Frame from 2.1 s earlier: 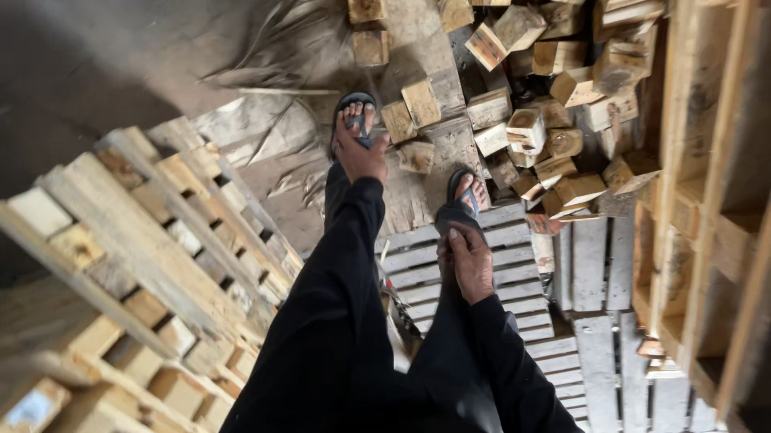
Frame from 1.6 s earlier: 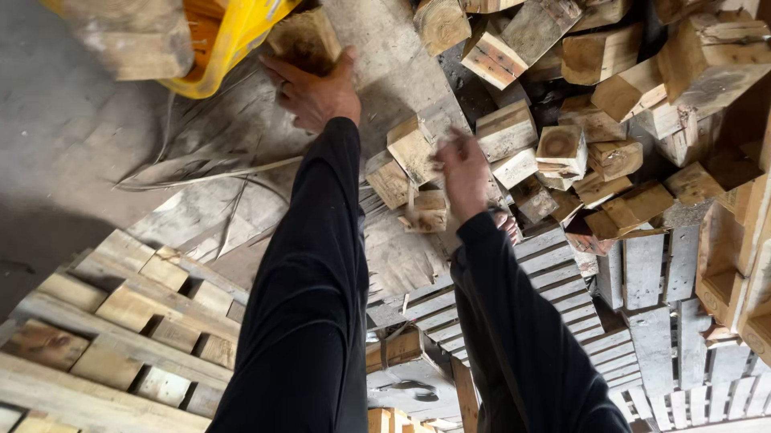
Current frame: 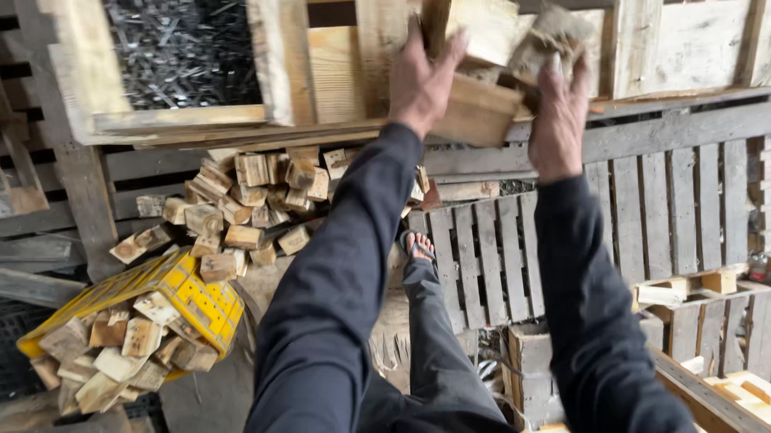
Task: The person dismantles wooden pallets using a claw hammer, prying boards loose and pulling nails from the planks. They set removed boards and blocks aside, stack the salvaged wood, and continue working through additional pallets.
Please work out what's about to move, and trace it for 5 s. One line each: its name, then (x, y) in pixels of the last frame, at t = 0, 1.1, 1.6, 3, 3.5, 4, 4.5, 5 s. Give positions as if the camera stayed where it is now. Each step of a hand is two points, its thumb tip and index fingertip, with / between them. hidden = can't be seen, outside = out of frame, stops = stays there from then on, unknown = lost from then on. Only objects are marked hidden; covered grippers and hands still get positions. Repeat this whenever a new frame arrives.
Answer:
claw hammer with black grip: hidden hidden outside outside (595, 88) (578, 95) (580, 95) (597, 49)
pale yellow wooden block: (476, 30) hidden (460, 5) (460, 5) (460, 5) (447, 57) (437, 93) (428, 90)
brown wooden block: (476, 111) hidden (447, 116) (429, 102) outside hidden hidden hidden
weathered grey wooden block: (552, 46) outside stops
right hand: (556, 60)/(575, 34) (541, 73)/(543, 44) (515, 86)/(523, 55) (494, 18)/outside (590, 157)/(589, 152) (580, 167)/(581, 165) (582, 160)/(581, 159) (604, 132)/(602, 127)

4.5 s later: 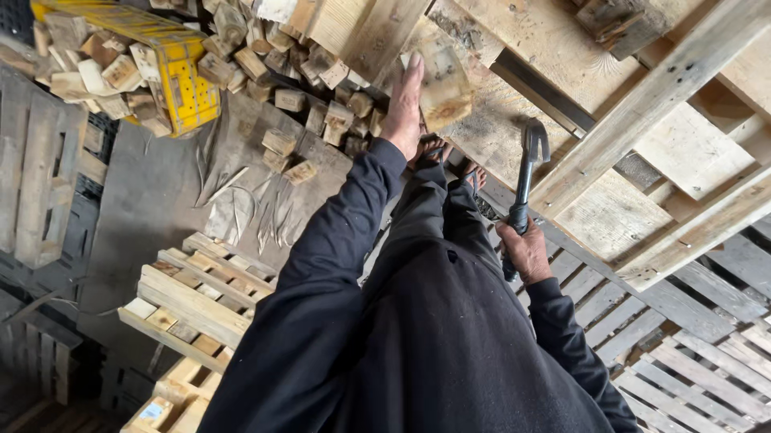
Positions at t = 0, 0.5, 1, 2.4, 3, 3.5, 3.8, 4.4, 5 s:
claw hammer with black grip: (525, 180) (536, 159) (575, 118) (508, 145) (522, 168) (515, 168) (507, 172) (524, 163) outside
pale yellow wooden block: (442, 87) (443, 77) (460, 81) (461, 81) (434, 64) outside outside stops
brown wooden block: hidden hidden hidden outside outside outside outside outside (430, 34)
left hand: (415, 63)/(405, 53) (437, 95)/(398, 94) (468, 113)/(432, 59) (464, 120)/(435, 70) (416, 69)/(444, 92) (534, 6)/outside (583, 2)/outside outside outside
right hand: (499, 225)/(503, 225) (512, 219)/(520, 215) (557, 212)/(548, 195) (515, 188)/(519, 192) (510, 207)/(508, 214) (498, 211)/(494, 224) (489, 212)/(487, 214) (510, 199)/(507, 212) (546, 39)/(552, 60)

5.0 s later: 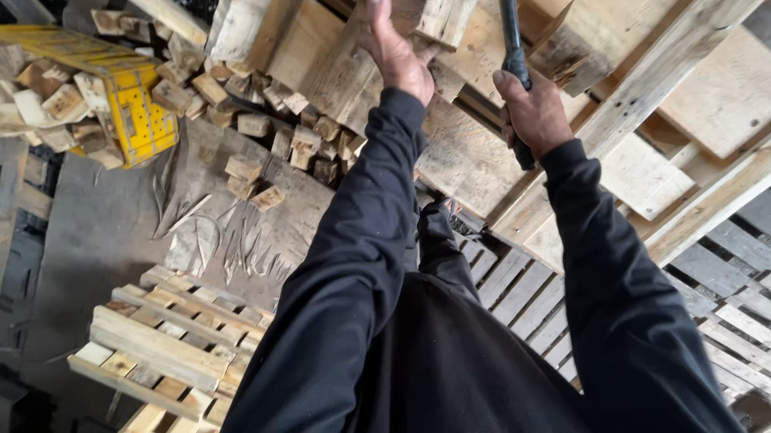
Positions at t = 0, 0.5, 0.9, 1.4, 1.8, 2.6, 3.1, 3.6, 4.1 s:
claw hammer with black grip: (511, 36) (461, 148) (503, 165) (538, 190) (490, 156) (527, 151) (620, 82) (503, 137) (547, 149)
brown wooden block: (392, 72) (386, 94) (348, 102) (416, 129) (414, 117) (411, 119) (407, 116) (408, 110) (390, 102)
left hand: outside/(356, 0) (360, 92)/(343, 87) (309, 109)/(344, 103) (364, 121)/(443, 130) (372, 114)/(449, 134) (466, 146)/(380, 106) (464, 141)/(373, 105) (456, 135)/(369, 104) (399, 79)/(349, 62)
right hand: (503, 74)/(510, 92) (451, 199)/(454, 205) (486, 226)/(488, 227) (512, 264)/(506, 252) (513, 214)/(522, 216) (532, 227)/(528, 218) (582, 195)/(564, 189) (498, 200)/(502, 199) (533, 218)/(527, 220)

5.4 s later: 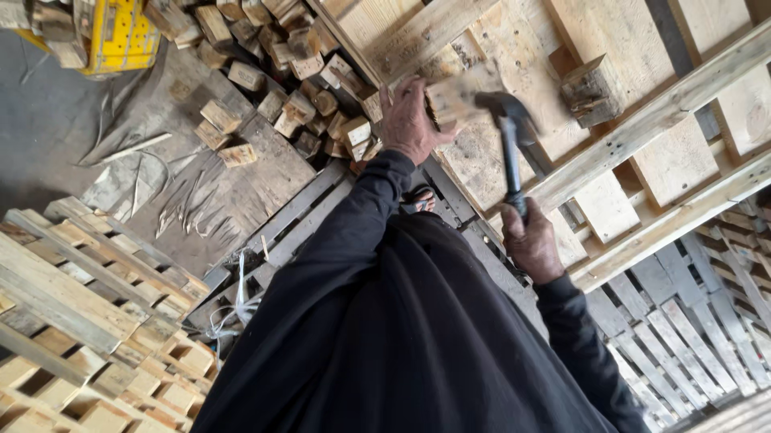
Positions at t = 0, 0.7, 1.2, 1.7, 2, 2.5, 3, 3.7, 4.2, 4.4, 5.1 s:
claw hammer with black grip: (510, 156) (692, 219) (684, 178) (513, 164) (554, 145) (595, 158) (556, 127) (692, 200) (486, 151) (495, 164) (490, 228)
brown wooden block: (458, 96) (472, 93) (471, 96) (465, 95) (467, 92) (452, 106) (462, 101) (462, 102) (445, 101) (441, 90) (430, 93)
left hand: (457, 130)/(428, 80) (465, 129)/(431, 82) (461, 135)/(429, 87) (461, 133)/(431, 85) (467, 129)/(428, 63) (454, 136)/(433, 80) (452, 132)/(436, 88) (460, 139)/(436, 86) (459, 140)/(436, 85) (446, 121)/(419, 66) (530, 55)/(598, 25)
right hand: (511, 207)/(509, 206) (649, 218)/(626, 194) (611, 235)/(590, 219) (497, 202)/(500, 204) (525, 203)/(515, 205) (560, 225)/(539, 222) (543, 197)/(534, 201) (583, 240)/(570, 215) (479, 203)/(474, 204) (482, 210)/(469, 213) (467, 254)/(461, 264)

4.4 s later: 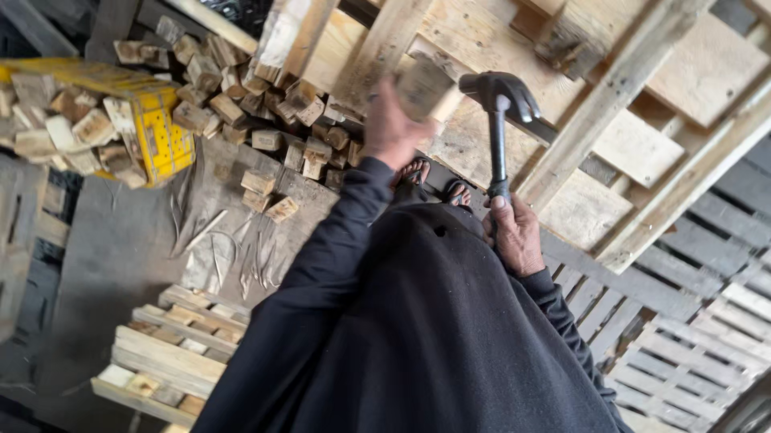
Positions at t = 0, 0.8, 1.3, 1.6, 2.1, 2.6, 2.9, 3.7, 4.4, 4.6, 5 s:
claw hammer with black grip: (499, 144) (526, 204) (525, 204) (540, 196) (474, 153) (478, 173) (549, 190) (485, 161) (542, 198) (470, 169) (468, 171)
brown wooden block: (426, 91) (417, 98) (411, 102) (406, 96) (408, 107) (414, 116) (415, 118) (415, 109) stops
weathered grey wooden block: (578, 38) (578, 38) (529, 31) (494, 26) stops
left hand: (435, 122)/(393, 81) (501, 23)/outside unknown
right hand: (500, 195)/(491, 200) (508, 238)/(508, 249) (512, 240)/(511, 246) (526, 234)/(523, 240) (478, 200)/(486, 206) (480, 215)/(486, 214) (509, 232)/(508, 226) (481, 210)/(489, 208) (488, 225)/(488, 216) (468, 206)/(482, 206) (466, 207)/(473, 203)

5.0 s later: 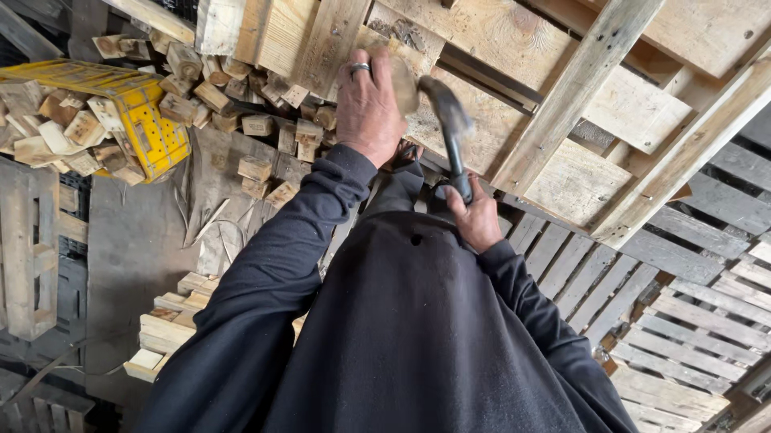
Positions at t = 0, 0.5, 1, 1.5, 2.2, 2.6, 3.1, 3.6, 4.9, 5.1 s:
claw hammer with black grip: (453, 147) (457, 156) (493, 150) (510, 136) (523, 100) (519, 89) (541, 60) (515, 89) (719, 256) (515, 95)
brown wooden block: (395, 82) (396, 84) (365, 55) (418, 76) (446, 66) (451, 59) (458, 54) (454, 56) (474, 43) (469, 41)
left hand: (387, 110)/(379, 47) (392, 114)/(377, 44) (318, 51)/(375, 61) (429, 109)/(379, 70) (445, 107)/(402, 66) (449, 104)/(403, 62) (453, 100)/(408, 57) (450, 105)/(405, 58) (473, 99)/(420, 41) (469, 85)/(411, 36)
right hand: (451, 186)/(460, 181) (451, 196)/(460, 191) (483, 187)/(487, 193) (495, 193)/(491, 196) (526, 164)/(523, 174) (530, 173)/(524, 190) (544, 138)/(544, 153) (507, 162)/(508, 163) (603, 230)/(571, 189) (533, 165)/(533, 170)

